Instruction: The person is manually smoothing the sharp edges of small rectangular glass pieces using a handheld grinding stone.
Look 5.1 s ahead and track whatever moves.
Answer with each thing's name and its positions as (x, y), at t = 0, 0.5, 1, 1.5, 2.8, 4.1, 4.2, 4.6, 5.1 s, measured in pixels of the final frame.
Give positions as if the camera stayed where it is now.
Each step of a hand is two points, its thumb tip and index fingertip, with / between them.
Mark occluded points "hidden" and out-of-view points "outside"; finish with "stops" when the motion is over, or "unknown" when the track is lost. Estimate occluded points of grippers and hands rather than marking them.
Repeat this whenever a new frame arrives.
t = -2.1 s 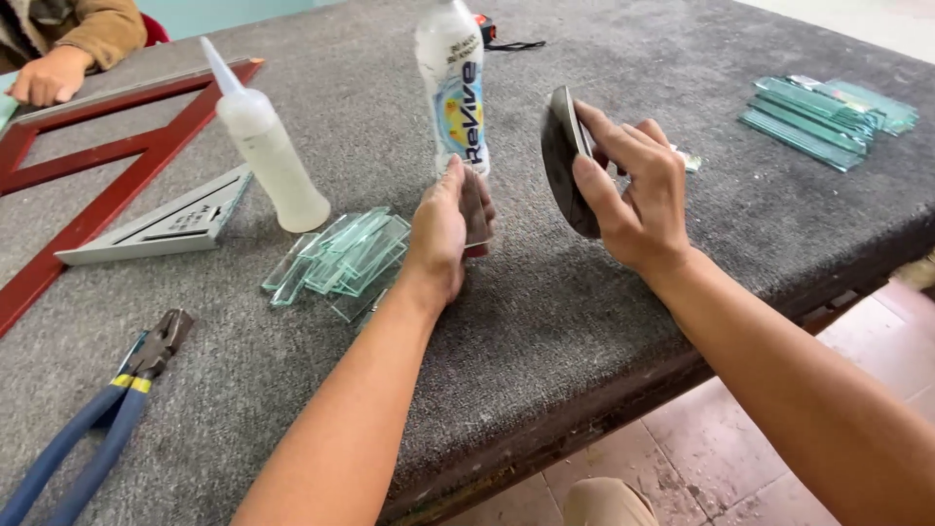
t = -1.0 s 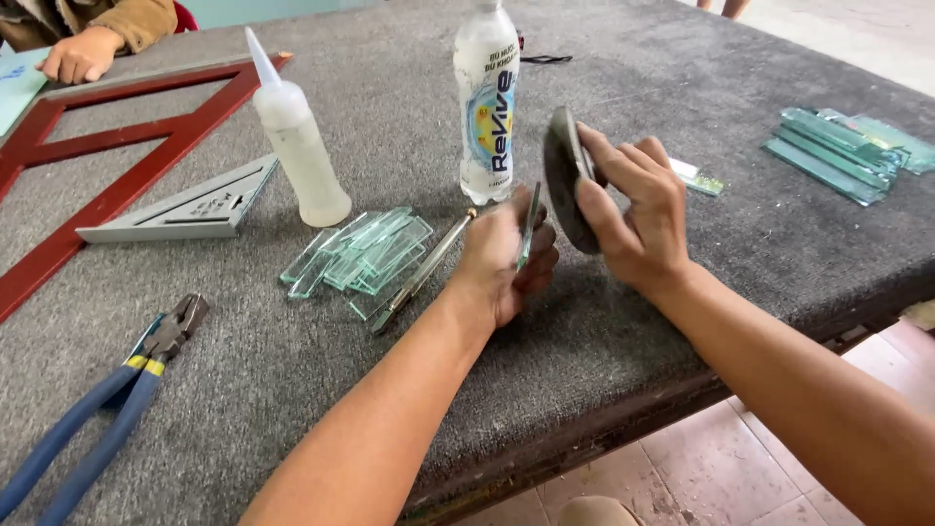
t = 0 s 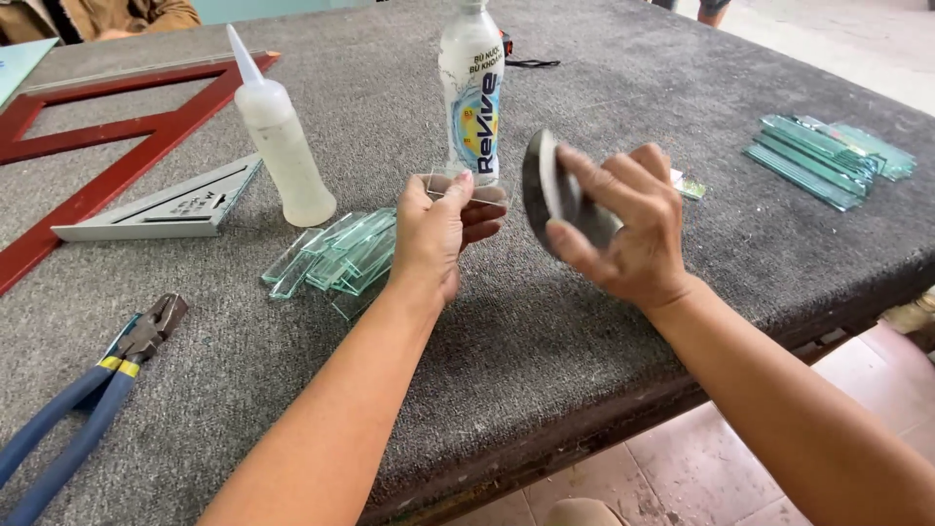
gray half-round grinding stone: (552, 196) (536, 214) (572, 178) (555, 199) (532, 195) (527, 214) (545, 184) (514, 231) (613, 157)
small rectangular glass piece: (466, 191) (471, 194) (465, 192) (461, 194) (500, 229) (493, 238) (499, 238) (483, 225) (476, 198)
left hand: (466, 171)/(451, 181) (477, 176)/(462, 183) (468, 168)/(461, 179) (471, 178)/(456, 181) (523, 229)/(530, 225) (494, 190)/(512, 220) (502, 196)/(514, 230) (492, 198)/(495, 215) (483, 167)/(481, 188)
right hand: (549, 228)/(560, 157) (535, 233)/(550, 169) (582, 184)/(589, 122) (551, 222)/(561, 153) (537, 211)/(549, 158) (533, 236)/(537, 183) (543, 202)/(554, 152) (529, 265)/(516, 198) (619, 153)/(632, 102)

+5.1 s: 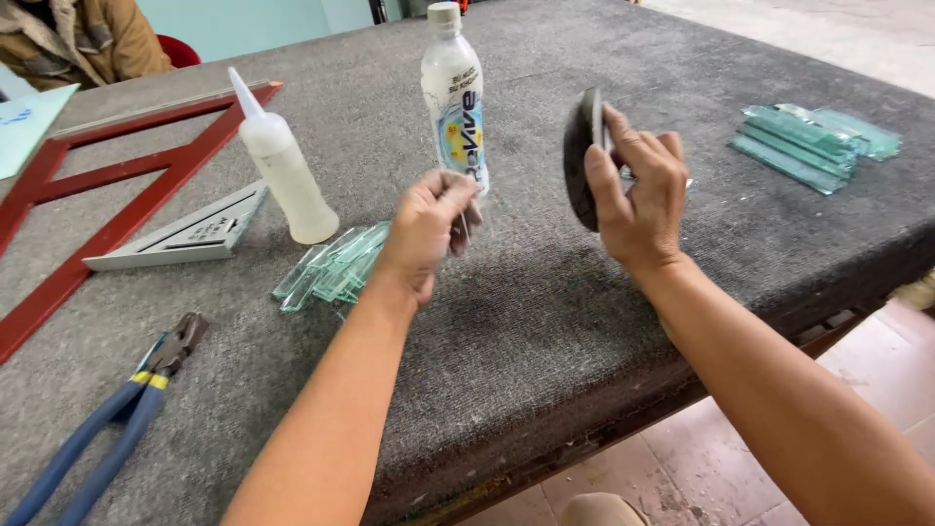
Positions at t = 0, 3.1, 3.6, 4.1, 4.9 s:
gray half-round grinding stone: (584, 158) hidden hidden (754, 513) (802, 497)
Revive plastic bottle: (454, 105) (454, 105) (454, 105) (454, 105) (445, 200)
small rectangular glass piece: (460, 205) hidden hidden (627, 172) (627, 172)
small rectangular glass piece: hidden hidden (708, 115) (572, 219) (569, 226)
small rectangular glass piece: hidden hidden (707, 118) (574, 222) (567, 227)
left hand: (464, 176)/(464, 195) (706, 137)/(728, 124) (710, 86)/(712, 102) (546, 206)/(547, 187) (470, 195)/(467, 182)

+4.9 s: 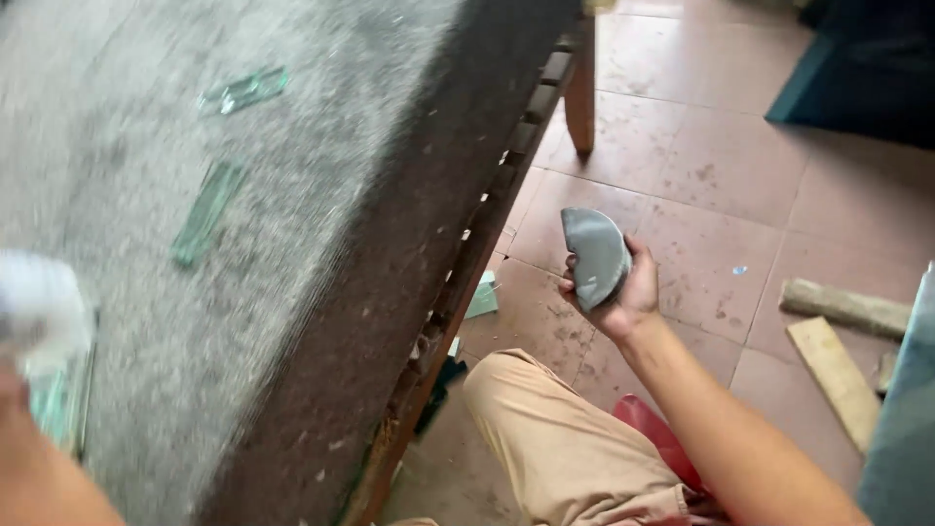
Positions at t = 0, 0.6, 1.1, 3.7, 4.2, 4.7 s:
Revive plastic bottle: (37, 314) (537, 333) (543, 303) outside stops
small rectangular glass piece: (207, 213) (207, 213) (207, 213) (227, 209) (222, 166) (109, 269)
left hand: (70, 280)/(64, 263) (578, 336)/(537, 327) (566, 330)/(531, 308) (232, 232)/(205, 218) (234, 196)/(208, 181) (110, 273)/(119, 275)
right hand: (622, 235)/(583, 238) (634, 236)/(599, 244) (612, 243)/(590, 258) unknown

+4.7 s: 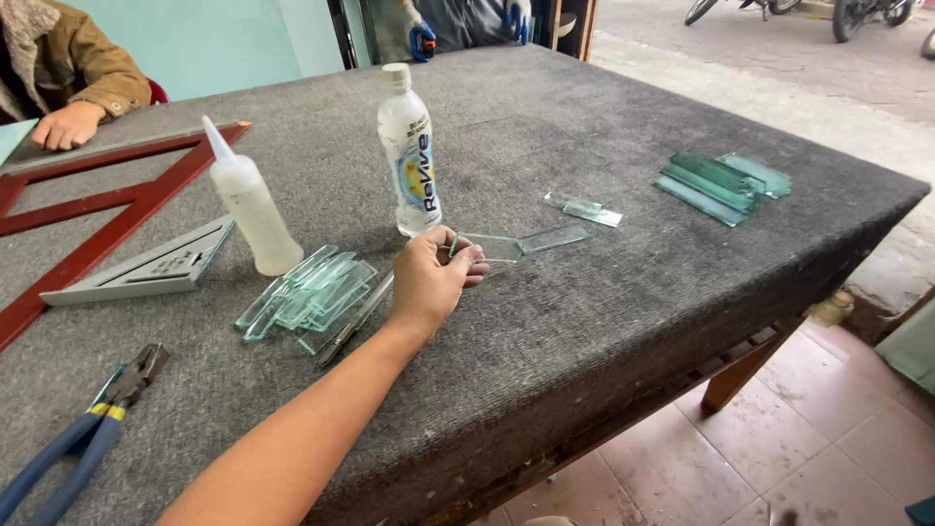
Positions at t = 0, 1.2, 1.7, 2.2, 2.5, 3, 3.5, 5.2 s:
gray half-round grinding stone: hidden (487, 229) (469, 238) (455, 233) (466, 236) (484, 235) (502, 227) (500, 256)
small rectangular glass piece: (486, 248) (442, 253) (439, 262) (429, 254) (433, 258) (427, 256) (438, 239) (454, 252)
left hand: (478, 250)/(476, 254) (459, 255)/(456, 266) (455, 260)/(451, 267) (454, 249)/(448, 268) (454, 251)/(448, 269) (450, 256)/(447, 267) (447, 240)/(445, 252) (467, 251)/(465, 250)

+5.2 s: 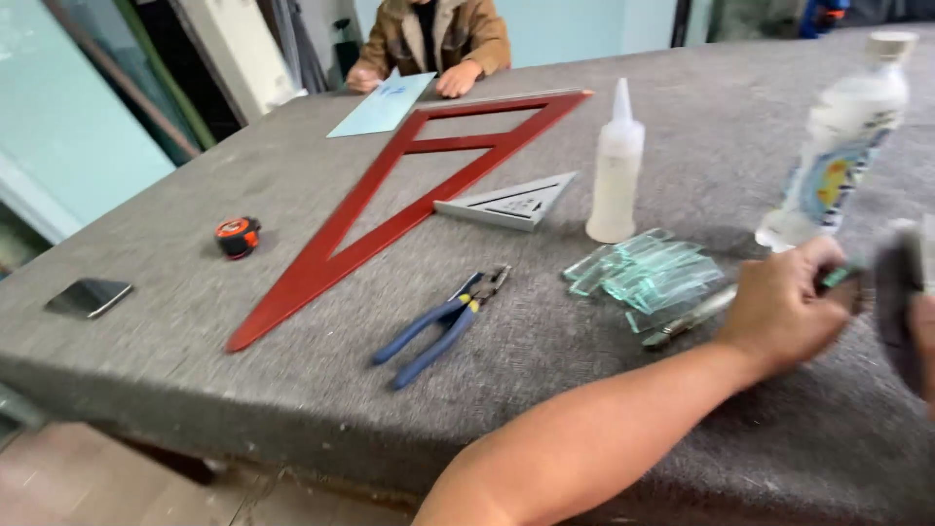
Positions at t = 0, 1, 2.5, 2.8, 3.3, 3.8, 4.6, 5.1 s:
gray half-round grinding stone: (906, 304) (884, 293) (898, 311) (900, 308) outside outside outside (933, 289)
small rectangular glass piece: (837, 276) (811, 288) (814, 294) (807, 296) (816, 296) (826, 296) (813, 268) (836, 292)
left hand: (860, 281)/(849, 279) (827, 292)/(831, 298) (812, 299)/(808, 304) (791, 298)/(793, 300) (802, 302)/(790, 301) (853, 313)/(845, 314) (832, 283)/(831, 300) (852, 274)/(850, 303)
right hand: (929, 290)/(909, 245) (913, 292)/(891, 271) (915, 287)/(914, 281) (896, 286)/(916, 275) outside outside outside outside

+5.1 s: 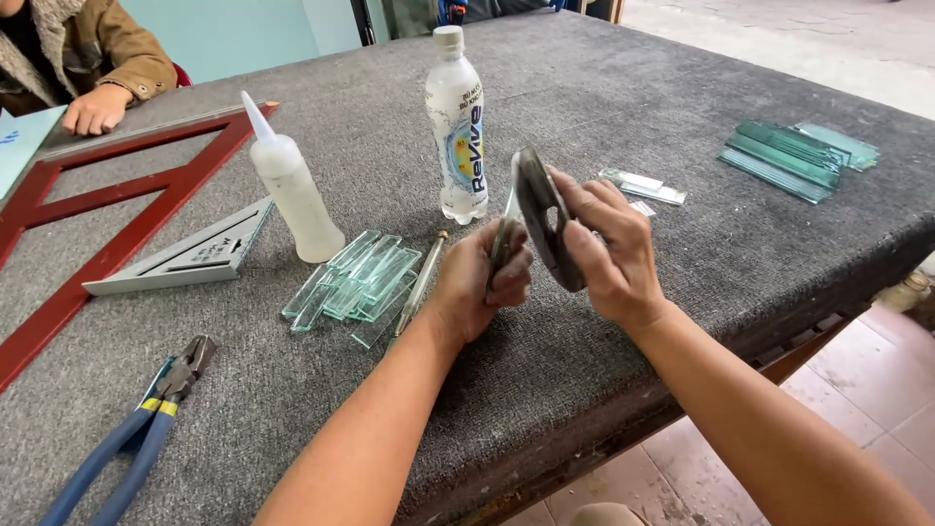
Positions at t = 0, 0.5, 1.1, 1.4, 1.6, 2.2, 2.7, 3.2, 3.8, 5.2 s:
gray half-round grinding stone: (544, 219) (525, 220) (579, 191) (564, 200) (552, 202) (539, 205) (532, 210) (552, 204) (549, 203) (528, 218)
small rectangular glass piece: (504, 238) (497, 247) (485, 222) (491, 228) (503, 232) (506, 223) (507, 226) (507, 224) (483, 221) (464, 214)
left hand: (509, 221)/(514, 244) (515, 231)/(512, 248) (501, 219)/(495, 220) (521, 222)/(503, 221) (514, 218)/(517, 217) (534, 230)/(539, 234) (540, 233)/(533, 234) (524, 230)/(522, 241) (515, 223)/(527, 226) (477, 202)/(484, 198)
right hand: (574, 223)/(551, 167) (551, 218)/(544, 167) (592, 185)/(597, 145) (575, 198)/(582, 151) (562, 207)/(567, 158) (553, 205)/(553, 164) (548, 212)/(546, 164) (563, 190)/(562, 157) (557, 201)/(558, 164) (539, 217)/(546, 174)

